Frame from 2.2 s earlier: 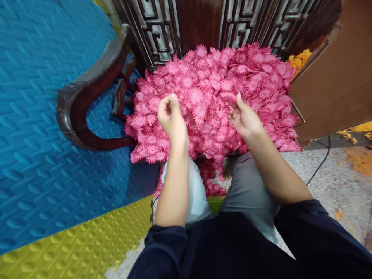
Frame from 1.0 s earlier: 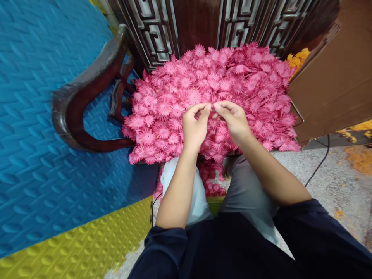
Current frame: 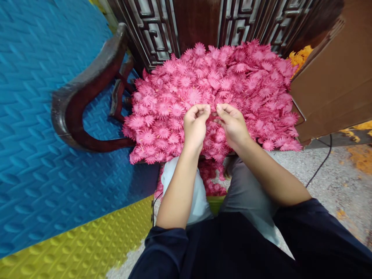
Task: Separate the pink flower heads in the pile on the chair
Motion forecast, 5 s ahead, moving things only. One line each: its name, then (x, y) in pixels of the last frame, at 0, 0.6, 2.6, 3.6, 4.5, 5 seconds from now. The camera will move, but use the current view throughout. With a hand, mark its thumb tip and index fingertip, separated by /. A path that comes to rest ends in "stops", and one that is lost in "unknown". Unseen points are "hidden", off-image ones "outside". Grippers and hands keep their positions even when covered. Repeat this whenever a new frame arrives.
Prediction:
pink flower head: (213, 111) (213, 110) (239, 95) hidden hidden hidden
pink flower head: hidden hidden hidden hidden (241, 102) (222, 114)
left hand: (209, 106)/(210, 111) (211, 102)/(213, 111) (173, 97)/(163, 87) (198, 110)/(178, 87) (214, 110)/(218, 107) (213, 106)/(209, 99)
right hand: (215, 106)/(214, 110) (216, 104)/(215, 106) (245, 90)/(240, 93) (239, 120)/(240, 116) (245, 94)/(243, 94) (223, 105)/(226, 103)

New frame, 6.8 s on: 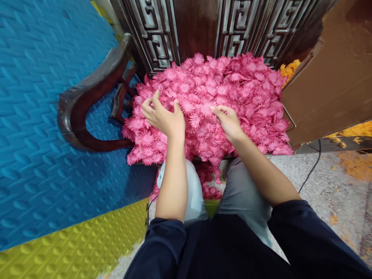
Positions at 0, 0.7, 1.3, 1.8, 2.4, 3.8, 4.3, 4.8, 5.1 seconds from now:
pink flower head: (207, 109) (201, 105) (204, 109) (204, 111) (205, 110) (205, 108) (206, 111) (214, 107) (218, 102)
left hand: (175, 101)/(163, 92) (192, 104)/(191, 108) (198, 111)/(202, 111) (202, 111)/(200, 115) (209, 107)/(200, 116) (208, 107)/(199, 116) (217, 112)/(201, 118) (213, 113)/(211, 115) (212, 114)/(206, 117)
right hand: (210, 108)/(214, 115) (220, 101)/(209, 105) (210, 110)/(206, 103) (207, 112)/(205, 105) (205, 111)/(206, 114) (207, 108)/(206, 113) (209, 107)/(209, 113) (216, 105)/(215, 109) (217, 98)/(218, 107)

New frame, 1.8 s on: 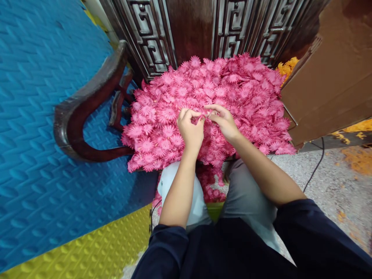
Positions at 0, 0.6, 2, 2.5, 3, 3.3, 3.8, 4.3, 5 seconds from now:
pink flower head: (204, 115) (205, 114) (205, 112) (206, 115) (214, 110) (217, 105) (233, 98) (203, 112) (204, 106)
left hand: (202, 115)/(200, 119) (209, 110)/(200, 120) (207, 111)/(199, 120) (217, 115)/(201, 122) (213, 117)/(211, 119) (212, 118)/(206, 121) (204, 121)/(200, 127) (197, 106)/(193, 105) (170, 109)/(164, 103)
right hand: (207, 116)/(205, 109) (205, 115)/(205, 118) (207, 112)/(206, 117) (209, 111)/(209, 116) (215, 108)/(214, 112) (216, 101)/(218, 110) (237, 93)/(233, 101) (206, 116)/(206, 115) (215, 100)/(206, 108)

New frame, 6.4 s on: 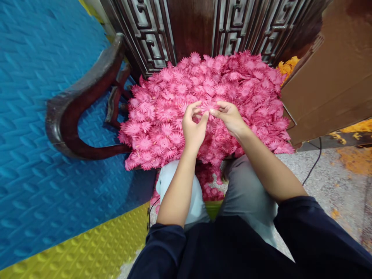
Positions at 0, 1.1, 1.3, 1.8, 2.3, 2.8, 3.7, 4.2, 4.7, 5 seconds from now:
pink flower head: (208, 107) (213, 111) (216, 106) (212, 107) hidden hidden hidden hidden hidden hidden
left hand: (208, 110)/(202, 103) (195, 106)/(194, 113) (178, 103)/(179, 109) (173, 109)/(167, 102) (183, 111)/(184, 107) (189, 113)/(192, 110) (173, 105)/(168, 103) (198, 115)/(192, 104) (201, 115)/(201, 109) (201, 114)/(200, 106)
right hand: (209, 113)/(211, 109) (208, 117)/(214, 115) (211, 111)/(216, 113) (210, 106)/(215, 111) (232, 107)/(229, 105) (238, 117)/(238, 115) (235, 126)/(232, 124) (232, 126)/(238, 113) unknown

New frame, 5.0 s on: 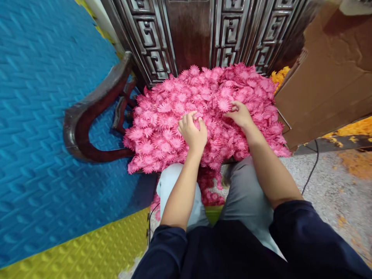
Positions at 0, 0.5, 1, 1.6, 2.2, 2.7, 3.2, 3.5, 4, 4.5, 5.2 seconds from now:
pink flower head: (224, 105) (207, 114) (198, 112) (199, 112) (205, 120) (201, 120) (204, 122) (204, 123) (204, 121) (205, 122) (209, 125)
left hand: (199, 120)/(198, 113) (204, 118)/(199, 114) (191, 115)/(190, 115) (192, 115)/(189, 112) (198, 119)/(197, 112) (196, 117)/(194, 110) (198, 116)/(198, 113) (198, 117)/(198, 115) (198, 116)/(199, 116) (198, 116)/(199, 117) (202, 118)/(203, 119)
right hand: (224, 116)/(227, 105) (214, 121)/(210, 106) (222, 116)/(225, 102) (228, 121)/(233, 108) (208, 111)/(205, 113) (203, 116)/(202, 114) (205, 115)/(206, 115) (206, 115)/(207, 116) (209, 114)/(207, 115) (209, 113)/(207, 115) (204, 118)/(203, 116)

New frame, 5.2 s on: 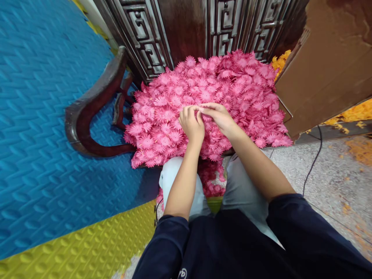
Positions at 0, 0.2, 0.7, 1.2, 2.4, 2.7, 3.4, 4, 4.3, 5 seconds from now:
pink flower head: (205, 115) (207, 116) (211, 114) (212, 115) (219, 112) (222, 109) (224, 106) (210, 111) (209, 112) (204, 115)
left hand: (198, 110)/(200, 110) (201, 109)/(201, 110) (208, 112)/(208, 113) (206, 113)/(208, 115) (227, 122)/(218, 110) (223, 117)/(221, 116) (181, 106)/(170, 98) (214, 115)/(212, 112) (214, 114)/(212, 118) (199, 109)/(200, 115)
right hand: (199, 109)/(199, 107) (203, 106)/(202, 105) (206, 99)/(207, 104) (219, 87)/(204, 107) (230, 81)/(215, 98) (228, 82)/(217, 98) (235, 84)/(222, 95) (213, 86)/(199, 96) (213, 87)/(196, 98) (200, 101)/(201, 107)

